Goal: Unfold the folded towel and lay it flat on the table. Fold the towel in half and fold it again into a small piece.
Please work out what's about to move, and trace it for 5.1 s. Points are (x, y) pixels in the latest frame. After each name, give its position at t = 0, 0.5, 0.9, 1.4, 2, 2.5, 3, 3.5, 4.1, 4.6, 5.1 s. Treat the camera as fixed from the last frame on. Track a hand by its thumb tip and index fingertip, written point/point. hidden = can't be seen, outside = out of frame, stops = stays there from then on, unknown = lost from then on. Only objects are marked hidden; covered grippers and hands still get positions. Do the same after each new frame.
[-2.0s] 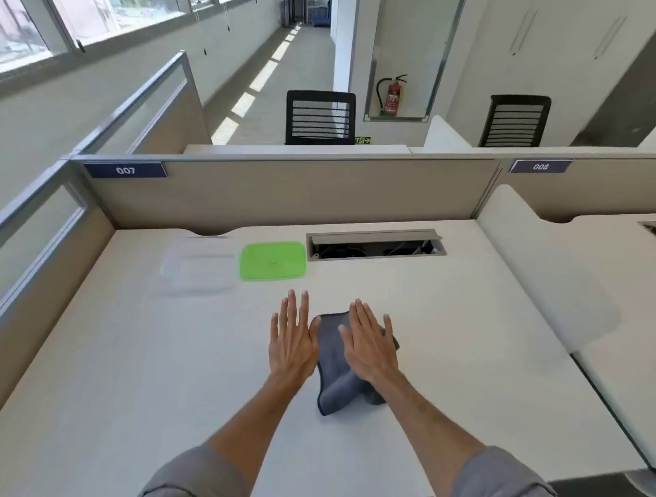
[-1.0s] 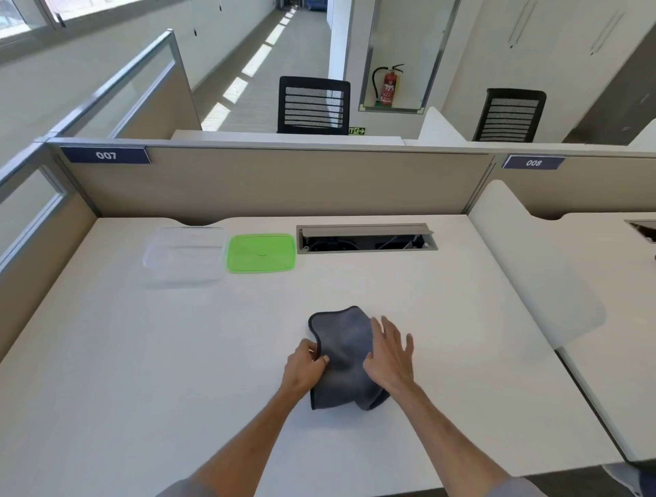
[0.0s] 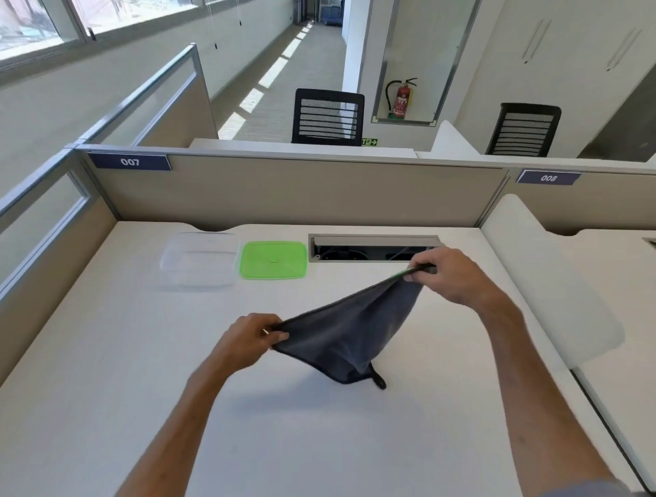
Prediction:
grey and green towel: (354, 330) (356, 313) (355, 297) (362, 294) (347, 382) (347, 380) (346, 361) (343, 342) (343, 332) stops
left hand: (283, 334)/(280, 340) (265, 266)/(263, 277) (270, 240)/(270, 247) (273, 300)/(276, 298) (272, 471)/(273, 464) (289, 476)/(308, 437) (287, 436)/(302, 404) (290, 328)/(291, 331) (286, 300)/(284, 304) (280, 306)/(281, 303) (300, 343)/(293, 321)
right hand: (407, 277)/(409, 279) (450, 267)/(449, 269) (444, 244)/(436, 241) (458, 293)/(444, 287) (429, 449)/(413, 441) (405, 478)/(387, 440) (416, 414)/(409, 404) (406, 332)/(401, 325) (395, 303)/(388, 299) (391, 305)/(393, 295) (383, 331)/(391, 311)

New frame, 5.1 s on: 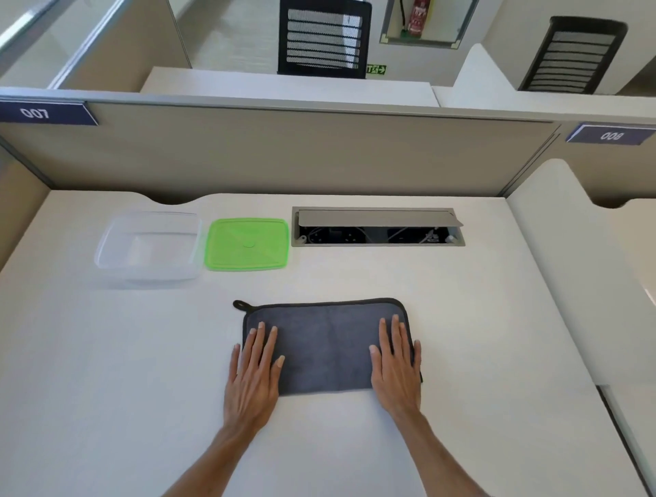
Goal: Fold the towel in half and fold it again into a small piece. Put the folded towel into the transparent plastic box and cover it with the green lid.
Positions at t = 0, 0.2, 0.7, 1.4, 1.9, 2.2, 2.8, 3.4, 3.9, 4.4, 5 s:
grey and green towel: (327, 346) (327, 346) (328, 346) (301, 357) (284, 347) (282, 345) (282, 352) (282, 371) (304, 376) (278, 386) (174, 309)
left hand: (276, 360)/(269, 331) (272, 362)/(261, 333) (322, 379)/(324, 347) (308, 296)/(320, 304) (257, 325)/(252, 317) (254, 323)/(249, 315) (286, 318)/(293, 289) (296, 323)/(312, 315) (284, 341)/(286, 346) (252, 349)/(256, 347) (139, 286)/(149, 278)
right hand: (378, 346)/(390, 319) (398, 357)/(416, 335) (391, 363)/(409, 370) (331, 346)/(333, 348) (319, 403)/(304, 364) (326, 403)/(304, 361) (307, 383)/(324, 351) (310, 380)/(322, 377) (338, 358)/(341, 359) (317, 381)/(321, 368) (220, 300)/(221, 284)

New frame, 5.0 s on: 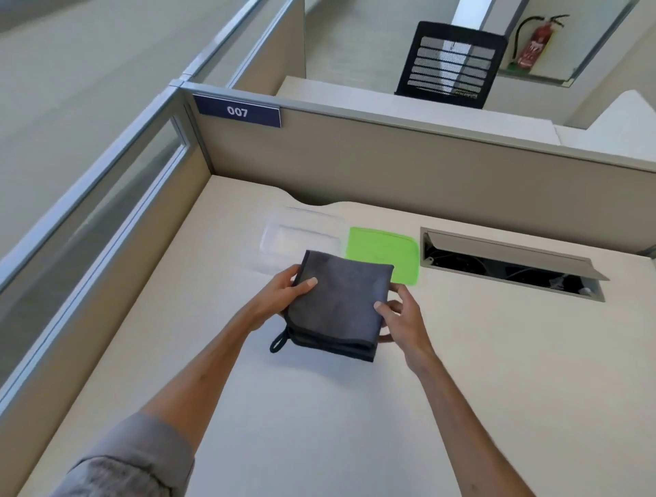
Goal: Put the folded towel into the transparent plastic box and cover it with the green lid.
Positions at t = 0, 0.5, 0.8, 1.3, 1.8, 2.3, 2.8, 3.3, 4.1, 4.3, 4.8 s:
grey and green towel: (338, 304) (305, 220) (303, 217) (302, 220) (297, 224) (296, 225) (297, 225) (300, 222) (291, 223) stops
green plastic lid: (383, 252) (383, 252) (383, 252) (383, 252) (383, 252) (383, 252) (383, 252) (383, 252) (377, 254) (383, 264) (363, 267)
left hand: (317, 277)/(316, 271) (283, 209)/(284, 200) (282, 208)/(279, 202) (276, 228)/(271, 212) (274, 216)/(267, 216) (291, 207)/(293, 202) (273, 221)/(284, 216) (281, 218)/(284, 221) (323, 271)/(337, 253) (334, 276)/(345, 249) (331, 251)/(331, 246)
right hand: (378, 305)/(381, 290) (344, 226)/(347, 216) (340, 223)/(344, 216) (335, 245)/(340, 226) (337, 237)/(342, 238) (329, 228)/(329, 219) (342, 237)/(332, 224) (346, 231)/(340, 222) (375, 279)/(366, 273) (386, 277)/(374, 265) (360, 233)/(346, 229)

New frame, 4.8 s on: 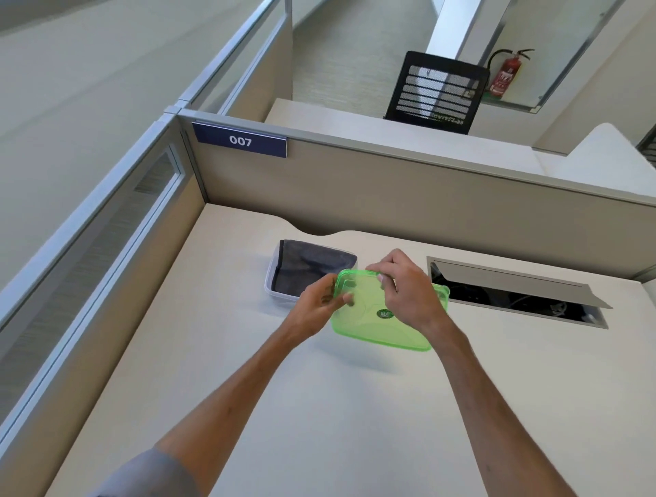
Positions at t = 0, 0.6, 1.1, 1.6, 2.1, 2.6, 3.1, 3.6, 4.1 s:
grey and green towel: (309, 266) (309, 266) (309, 266) (309, 266) (309, 266) (309, 266) (313, 278) (323, 282) (320, 279)
green plastic lid: (385, 310) (315, 267) (315, 265) (311, 274) (313, 276) (313, 277) (313, 276) (323, 279) (322, 277)
transparent plastic box: (305, 275) (305, 275) (305, 275) (305, 275) (305, 275) (305, 275) (313, 283) (323, 288) (319, 283)
left hand: (350, 295)/(348, 287) (281, 242)/(278, 236) (285, 243)/(273, 241) (282, 234)/(275, 242) (281, 243)/(278, 249) (277, 237)/(274, 248) (284, 275)/(262, 279) (280, 288)/(275, 292) (281, 288)/(276, 292)
right hand: (383, 275)/(367, 270) (363, 258)/(361, 256) (358, 255)/(353, 256) (355, 261)/(352, 263) (358, 258)/(356, 263) (371, 264)/(365, 270) (348, 305)/(349, 314) (359, 305)/(363, 313) (312, 301)/(311, 308)

